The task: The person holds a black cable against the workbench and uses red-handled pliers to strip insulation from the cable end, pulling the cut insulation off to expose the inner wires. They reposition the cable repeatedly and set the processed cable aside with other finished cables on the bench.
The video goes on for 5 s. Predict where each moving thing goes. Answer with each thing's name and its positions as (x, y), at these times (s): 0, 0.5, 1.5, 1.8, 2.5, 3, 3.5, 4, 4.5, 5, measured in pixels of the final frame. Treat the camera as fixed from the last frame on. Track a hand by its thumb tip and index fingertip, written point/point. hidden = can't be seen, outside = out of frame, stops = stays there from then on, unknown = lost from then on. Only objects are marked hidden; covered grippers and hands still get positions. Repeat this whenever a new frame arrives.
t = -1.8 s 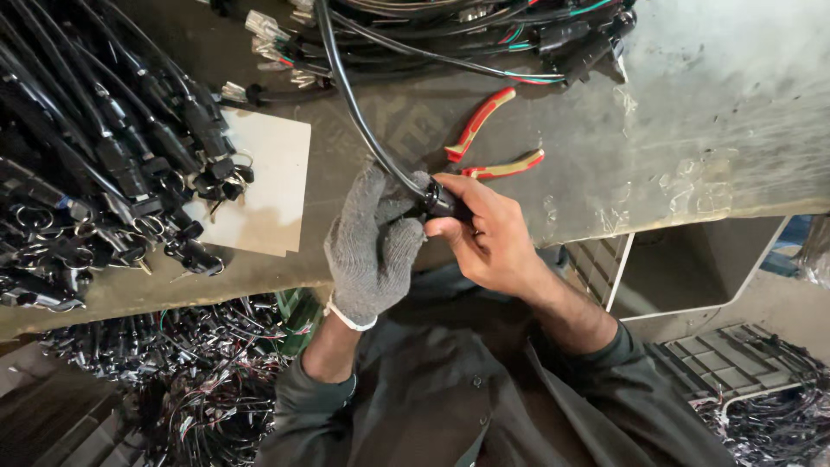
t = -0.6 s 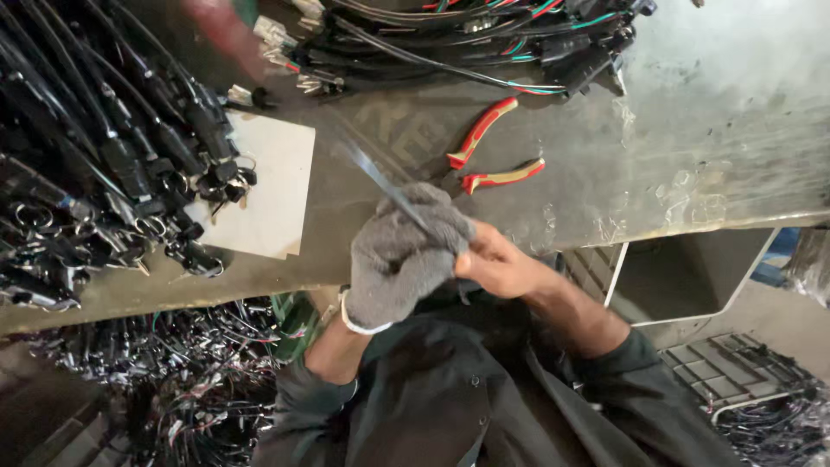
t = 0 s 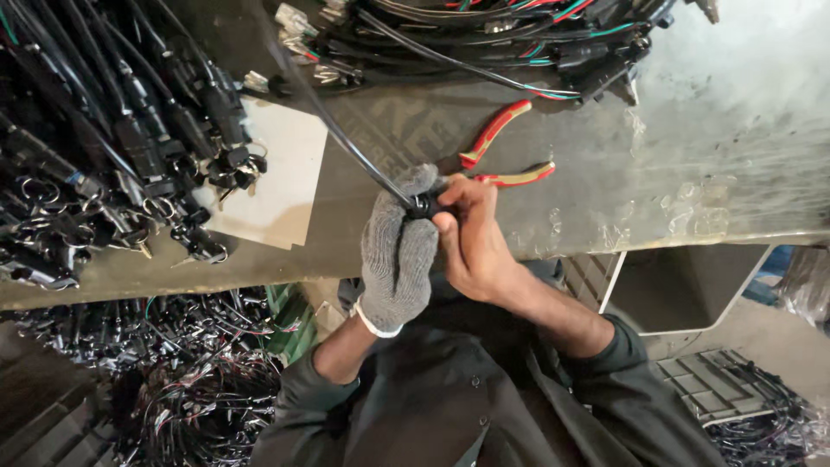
red and yellow pliers: (485, 162) (530, 168) (486, 229) (500, 230) (489, 233) (488, 235) (497, 138) (512, 134) stops
black ignition switch cable: (355, 156) (467, 138) (483, 141) (509, 139) (534, 126) (569, 203) (4, 96) hidden hidden hidden
black ignition switch cable: hidden hidden hidden hidden hidden hidden hidden (729, 121) (436, 275) (353, 211)
left hand: (428, 225)/(422, 182) (441, 232)/(449, 215) (465, 267)/(429, 200) (462, 251)/(427, 198) (468, 259)/(444, 183) (454, 281)/(450, 202) (205, 190)/(72, 121) (533, 265)/(530, 216) (322, 236)/(373, 230) (295, 204)/(338, 149)
right hand: (435, 206)/(449, 181) (511, 198)/(518, 167) (446, 219)/(468, 201) (457, 214)/(498, 200) (462, 221)/(494, 207) (456, 238)/(473, 207) (506, 95)/(537, 59) (704, 197)/(628, 207) (463, 313)/(463, 285) (491, 434)/(500, 398)

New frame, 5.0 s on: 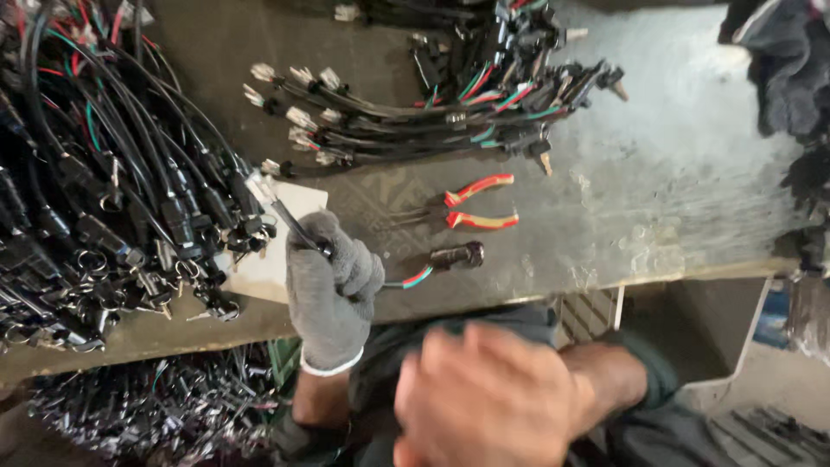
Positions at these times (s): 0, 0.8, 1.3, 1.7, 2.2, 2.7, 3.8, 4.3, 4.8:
black ignition switch cable: (337, 259) (350, 270) (366, 277) (385, 282) (528, 327) (392, 195) (320, 238) (353, 217) (371, 193)
left hand: (301, 257)/(326, 222) (344, 271)/(316, 239) (357, 285)/(357, 263) (384, 290)/(384, 269) (515, 358)/(521, 347) (404, 259)/(425, 248) (427, 260)/(408, 229) (442, 269)/(442, 227) (420, 260)/(426, 251)

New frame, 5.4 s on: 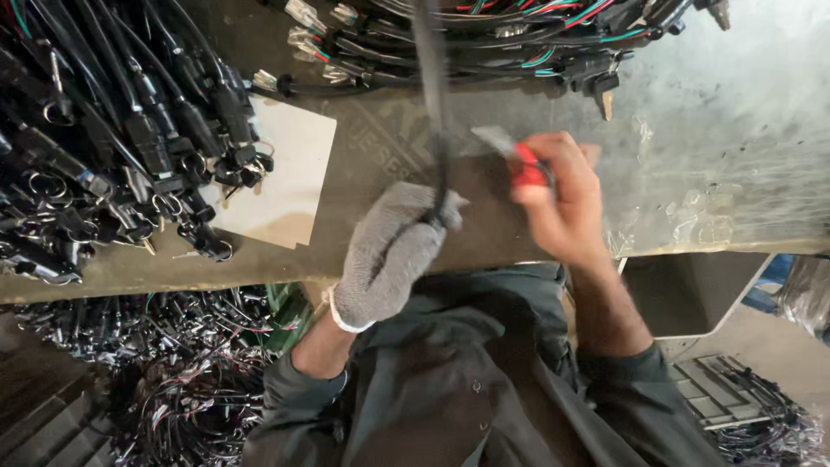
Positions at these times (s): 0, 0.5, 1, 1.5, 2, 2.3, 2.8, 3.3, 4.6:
red and yellow pliers: (525, 165) (485, 225) (480, 232) (492, 239) (478, 247) (486, 238) (500, 184) (524, 162) (524, 162)
black ignition switch cable: (438, 136) (513, 176) (466, 154) (508, 162) (511, 156) (552, 209) (175, 135) hidden hidden
black ignition switch cable: hidden hidden hidden hidden hidden hidden hidden (649, 19) (545, 354)
left hand: (422, 230)/(443, 209) (426, 260)/(425, 192) (455, 262)/(417, 203) (463, 261)/(432, 214) (446, 253)/(435, 205) (470, 309)/(477, 232) (248, 194)/(159, 136) (456, 202)/(439, 140) (549, 389)/(561, 367)
right hand: (486, 203)/(507, 160) (434, 218)/(482, 202) (468, 231)/(479, 206) (460, 226)/(500, 220) (460, 254)/(481, 228) (434, 237)/(478, 221) (461, 212)/(499, 138) outside/(654, 14) outside/(656, 401)

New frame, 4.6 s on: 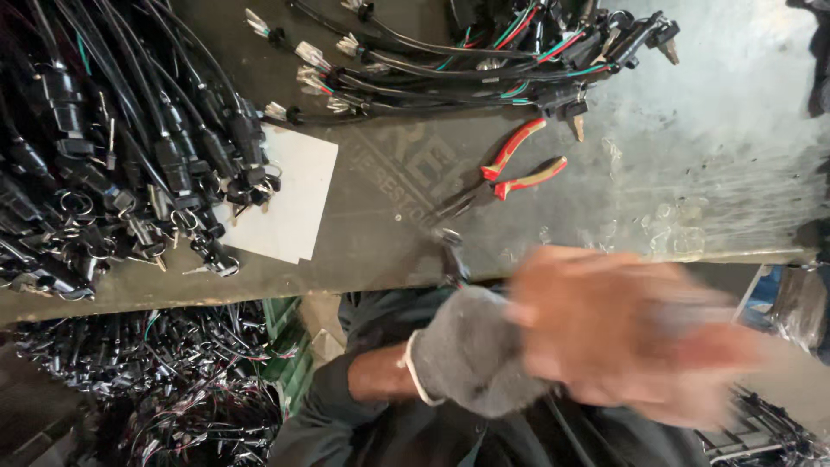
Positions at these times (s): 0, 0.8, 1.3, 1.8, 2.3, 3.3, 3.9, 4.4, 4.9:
red and yellow pliers: (502, 176) (502, 176) (502, 176) (502, 176) (502, 176) (502, 176) (492, 237) (476, 230) (473, 241)
black ignition switch cable: (519, 331) (351, 223) (343, 214) (343, 198) (394, 162) (395, 148) (500, 201) (491, 199) (476, 167)
left hand: (531, 378)/(541, 356) (439, 221)/(427, 197) (456, 257)/(433, 228) (436, 242)/(427, 224) (448, 243)/(443, 188) (412, 210)/(419, 180) (431, 262)/(435, 206) (446, 299)/(431, 216) (432, 258)/(413, 223)
right hand: (648, 397)/(598, 341) (450, 243)/(449, 214) (458, 237)/(447, 206) (449, 246)/(438, 212) (442, 242)/(438, 249) (425, 287)/(447, 197) (463, 241)/(466, 221) (434, 235)/(469, 215) (468, 246)/(478, 225)

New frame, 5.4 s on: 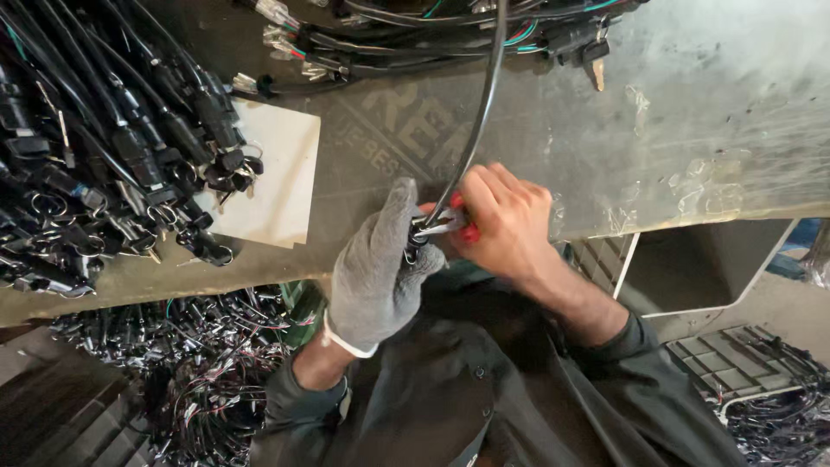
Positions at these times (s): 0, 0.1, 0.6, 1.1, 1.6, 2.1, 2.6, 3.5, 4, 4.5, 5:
red and yellow pliers: (463, 218) (459, 217) (461, 182) (495, 130) stops
black ignition switch cable: (475, 136) (516, 196) (455, 142) hidden hidden hidden hidden hidden hidden hidden hidden
black ignition switch cable: hidden hidden hidden hidden (580, 93) (427, 256) (529, 296) (325, 218) (318, 187) (394, 144) (361, 250)
left hand: (436, 260)/(401, 192) (441, 287)/(445, 211) (403, 228)/(366, 171) (359, 195)/(290, 147) (500, 199)/(498, 161) (405, 247)/(412, 198) (494, 322)/(513, 311) (435, 211)/(415, 177) (449, 227)/(384, 137) (454, 219)/(427, 169) (452, 258)/(459, 227)
right hand: (423, 205)/(471, 202) (421, 227)/(454, 202) (443, 189)/(465, 157) outside (558, 144)/(512, 135) (438, 280)/(432, 246) (619, 312)/(557, 286) (455, 204)/(444, 175) (453, 223)/(448, 182) (461, 211)/(456, 215) (454, 247)/(448, 251)

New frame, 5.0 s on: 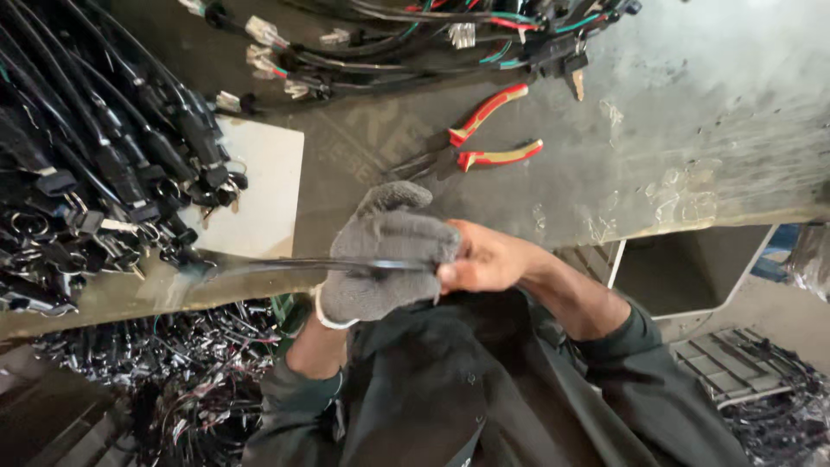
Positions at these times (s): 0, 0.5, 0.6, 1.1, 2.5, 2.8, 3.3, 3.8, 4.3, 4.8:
red and yellow pliers: (471, 144) (471, 144) (471, 144) (481, 203) (444, 241) (451, 230) (450, 191) (473, 159) stops
black ignition switch cable: (344, 263) (358, 131) (312, 128) (476, 145) (465, 144) (521, 192) (398, 151) hidden hidden hidden
black ignition switch cable: hidden hidden hidden hidden hidden hidden hidden outside (525, 124) (407, 289)
left hand: (432, 271)/(438, 240) (396, 206)/(401, 161) (371, 207)/(378, 165) (407, 252)/(417, 204) (403, 235)/(384, 202) (438, 309)/(439, 227) (384, 237)/(346, 197) (383, 222)/(352, 163) (402, 228)/(416, 208) (341, 283)/(379, 261)
right hand: (438, 258)/(433, 262) (411, 258)/(425, 173) (423, 242)/(438, 156) (448, 216)/(456, 181) (429, 242)/(445, 216) (402, 238)/(435, 217) (426, 206)/(448, 159) outside (490, 176)/(471, 179) (413, 286)/(423, 281)

